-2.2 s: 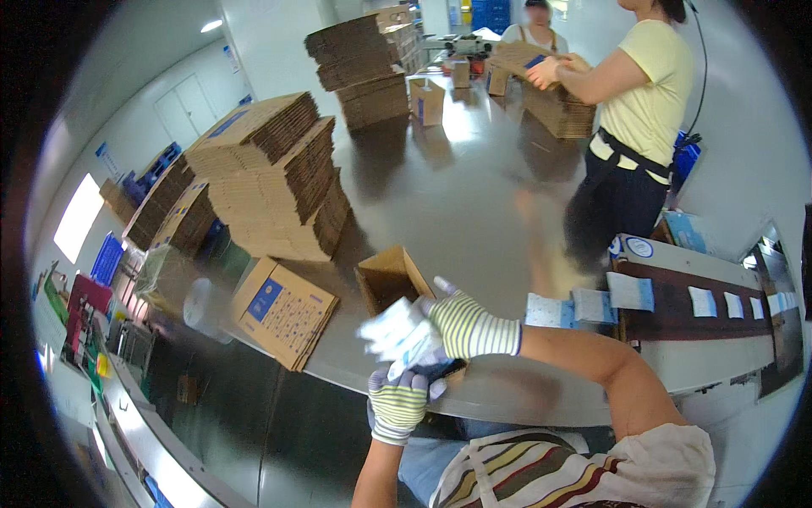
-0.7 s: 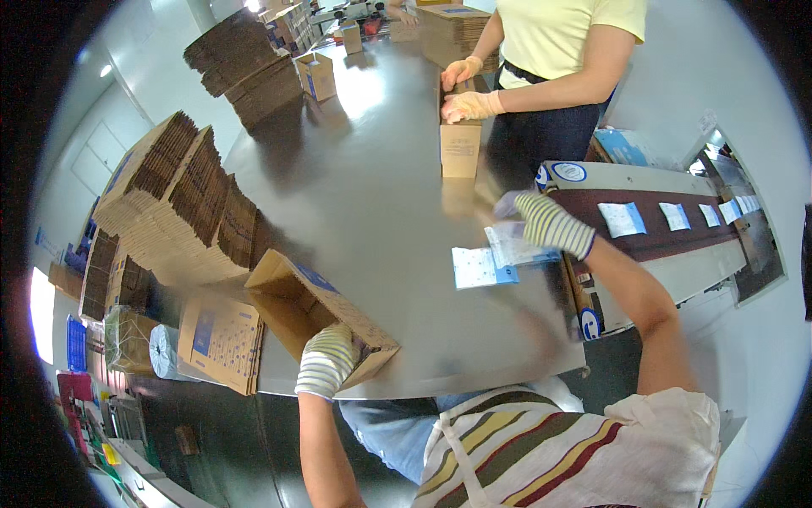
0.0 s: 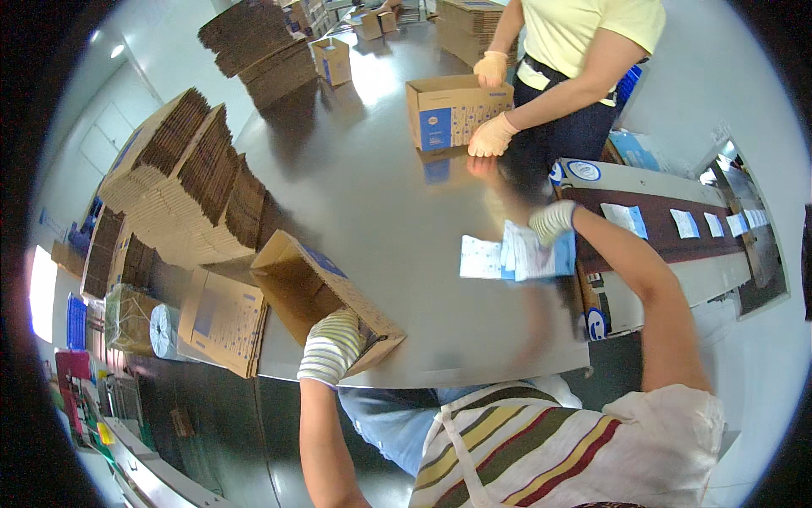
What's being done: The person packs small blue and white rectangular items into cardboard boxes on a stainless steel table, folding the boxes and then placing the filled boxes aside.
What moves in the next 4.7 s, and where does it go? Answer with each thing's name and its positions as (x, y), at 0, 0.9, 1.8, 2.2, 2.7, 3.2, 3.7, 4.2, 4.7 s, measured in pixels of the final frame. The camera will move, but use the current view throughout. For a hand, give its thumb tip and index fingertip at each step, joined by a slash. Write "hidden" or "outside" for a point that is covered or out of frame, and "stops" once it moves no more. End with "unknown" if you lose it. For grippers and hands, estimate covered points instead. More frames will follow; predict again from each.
brown cardboard box with blue label: (324, 305) (330, 302) (322, 301) (333, 309) (333, 307) (333, 307) (361, 298) (374, 282) (375, 294)
bunch of blue and white packets: (363, 335) (372, 342) (365, 353) (362, 356) (363, 355) (365, 354) (380, 341) (392, 340) (382, 365)
bunch of blue and white packets: (535, 251) (309, 284) (350, 321) (347, 336) (351, 336) (352, 337) (369, 327) (378, 326) (380, 342)
bunch of blue and white packets: hidden (531, 240) (531, 240) (531, 240) (531, 240) (527, 259) (316, 227) (331, 266) (345, 273)
left hand: (364, 330)/(353, 329) (360, 297)/(349, 285) (347, 297)/(338, 294) (352, 311)/(339, 293) (353, 307)/(341, 291) (352, 307)/(340, 296) (355, 278)/(349, 263) (373, 292)/(370, 288) (385, 312)/(379, 312)
right hand: (545, 255)/(541, 236) (345, 291)/(329, 250) (365, 383)/(345, 375) (534, 229)/(531, 208) (563, 201)/(561, 191) (541, 269)/(531, 236) (321, 267)/(302, 237) (339, 266)/(310, 216) (395, 406)/(366, 391)

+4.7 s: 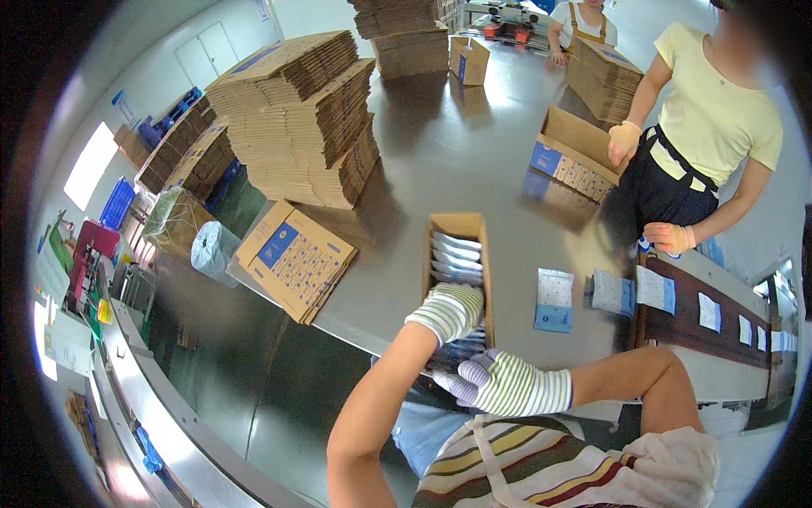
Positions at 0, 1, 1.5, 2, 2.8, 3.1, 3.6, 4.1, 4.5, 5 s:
brown cardboard box with blue label: (457, 290) (466, 75) stops
brown cardboard box with blue label: (294, 259) (289, 257) (286, 266) (292, 287) (422, 335) (426, 304) (417, 298) (423, 295) (389, 278) (419, 312)
bunch of blue and white packets: (457, 259) (458, 59) (458, 59) (458, 59) hidden hidden hidden hidden hidden hidden
left hand: (476, 309)/(468, 307) (331, 284)/(330, 260) (342, 280)/(346, 264) (287, 339)/(266, 317) (327, 319)/(286, 309) (354, 333)/(329, 300) (348, 309)/(335, 298) (430, 285)/(414, 274) (391, 318)/(352, 287) (413, 363)/(420, 347)
right hand: (462, 397)/(444, 374) (458, 348)/(456, 317) (452, 344)/(451, 317) (463, 325)/(464, 298) (515, 283)/(504, 284) (501, 269)/(505, 235) (455, 299)/(493, 298) (447, 282)/(442, 260) (483, 278)/(511, 228) (405, 334)/(395, 313)

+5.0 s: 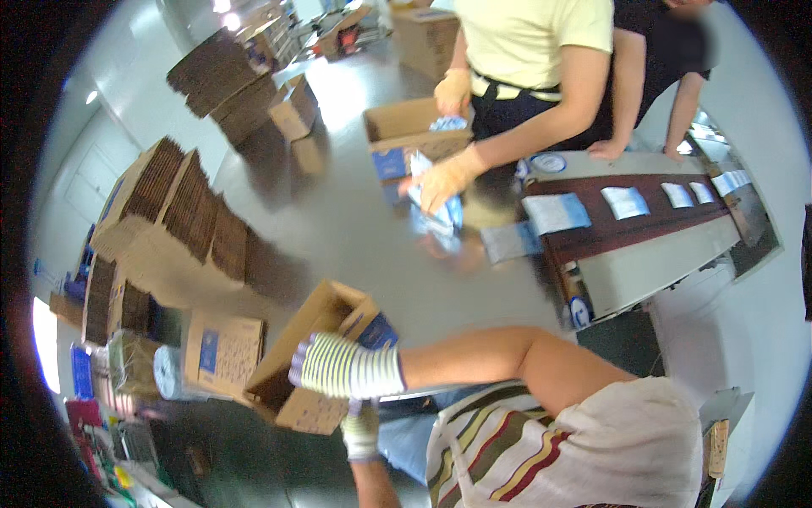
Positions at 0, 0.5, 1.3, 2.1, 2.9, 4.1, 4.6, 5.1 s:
brown cardboard box with blue label: (320, 356) (319, 332) (307, 325) (304, 322) (301, 323) (301, 321) (307, 324) (309, 325)
left hand: (350, 398)/(353, 380) (348, 407)/(333, 378) (364, 370)/(321, 330) (365, 362)/(321, 330) (365, 363)/(325, 330) (363, 362)/(321, 330) (364, 358)/(320, 329) (352, 367)/(330, 335)
right hand: (316, 381)/(298, 368) (312, 372)/(326, 352) (382, 389)/(369, 343) (380, 379)/(366, 337) (380, 377)/(367, 335) (378, 377)/(365, 338) (428, 353)/(410, 327) (512, 213)/(492, 203)

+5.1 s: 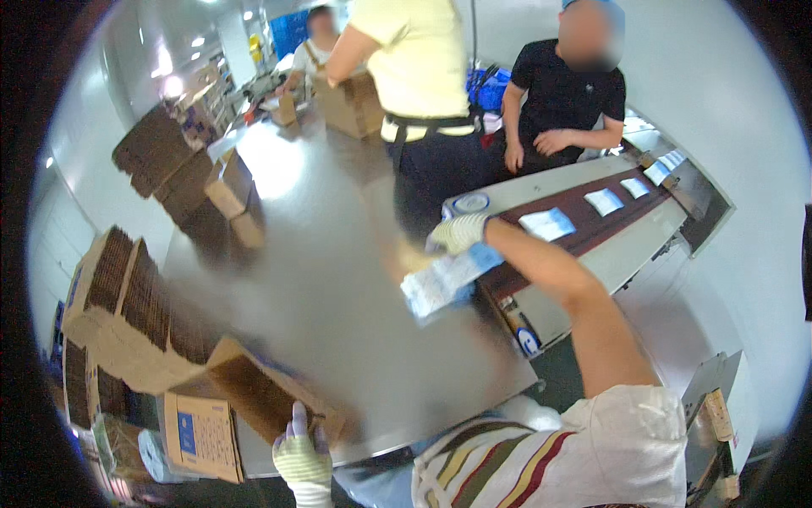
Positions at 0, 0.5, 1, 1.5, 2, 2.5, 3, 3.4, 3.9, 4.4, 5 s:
brown cardboard box with blue label: (273, 396) (273, 387) (282, 395) (290, 391) (255, 381) (299, 399) (296, 406) (307, 402) (297, 401) (295, 407) (306, 417)
bunch of blue and white packets: (435, 288) (428, 348) (275, 410) (305, 420) (324, 416) (346, 410) (342, 415) (350, 408) (335, 423) (340, 433) (335, 440)
bunch of blue and white packets: hidden hidden (450, 286) (450, 286) (450, 286) (450, 286) (450, 286) (456, 302) (256, 348) (263, 414) (308, 425)
left hand: (321, 430)/(294, 404) (313, 435)/(296, 405) (348, 434)/(333, 412) (281, 378)/(281, 373) (325, 401)/(314, 397) (339, 402)/(323, 416) (333, 413)/(316, 422) (344, 411)/(329, 415) (345, 404)/(328, 411) (347, 417)/(342, 410) (301, 401)/(294, 402)
right hand: (452, 258)/(432, 251) (433, 360)/(407, 326) (276, 398)/(264, 384) (329, 411)/(300, 388) (329, 431)/(328, 429) (488, 201)/(476, 209) (476, 243)/(461, 232) (463, 304)/(453, 288) (276, 371)/(247, 331) (289, 406)/(263, 380) (447, 221)/(450, 181)

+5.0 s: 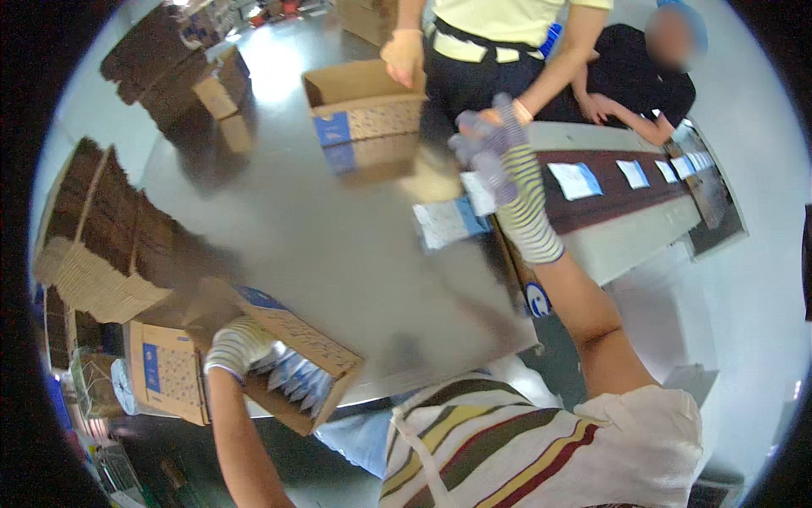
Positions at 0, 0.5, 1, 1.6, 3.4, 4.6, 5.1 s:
brown cardboard box with blue label: (277, 352) (272, 357) (279, 345) (292, 321) (278, 342) (294, 332) (261, 288)
bunch of blue and white packets: (308, 386) (303, 398) (316, 383) (344, 372) (309, 382) (346, 382) (267, 335)
bunch of blue and white packets: (279, 363) (278, 379) (292, 367) (310, 376) (296, 374) (316, 378) (237, 320)
bunch of blue and white packets: (450, 221) (450, 221) (450, 221) (453, 244) (310, 359) (245, 328) (234, 268)
left hand: (272, 333)/(265, 332) (278, 347)/(269, 325) (278, 334)/(274, 319) (302, 335)/(296, 331) (292, 335)/(284, 320) (322, 343)/(311, 333) (157, 504)/(150, 500)
right hand: (489, 148)/(494, 103) (487, 187)/(484, 171) (468, 208)/(443, 184) (467, 227)/(455, 202) (301, 377)/(256, 332) (269, 327)/(266, 319) (275, 350)/(274, 331)

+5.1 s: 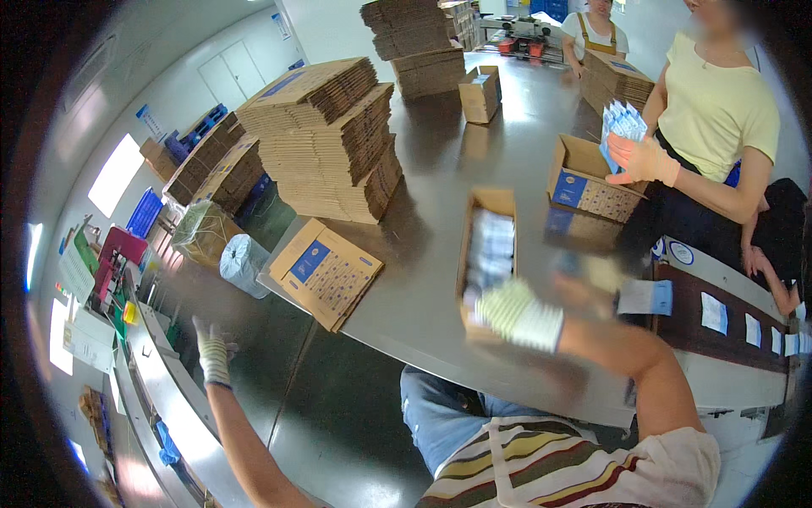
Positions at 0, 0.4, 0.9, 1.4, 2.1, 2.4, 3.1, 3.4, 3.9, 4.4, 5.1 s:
brown cardboard box with blue label: (488, 260) (536, 109) stops
bunch of blue and white packets: (492, 231) (538, 93) stops
left hand: (217, 319)/(211, 311) (309, 287)/(308, 277) (402, 286)/(394, 278) (318, 325)/(319, 323) (281, 345)/(275, 335) (306, 338)/(304, 329) (355, 292)/(347, 265) (369, 294)/(357, 258) (372, 288)/(373, 257) (373, 289)/(380, 248) (380, 273)/(379, 248)
right hand: (481, 306)/(488, 294) (456, 243)/(459, 194) (539, 241)/(534, 234) (436, 311)/(426, 302) (305, 355)/(310, 337) (369, 322)/(367, 321) (441, 356)/(442, 347) (477, 362)/(479, 351) (474, 353)/(475, 330) (521, 135)/(534, 93) (483, 327)/(484, 289)

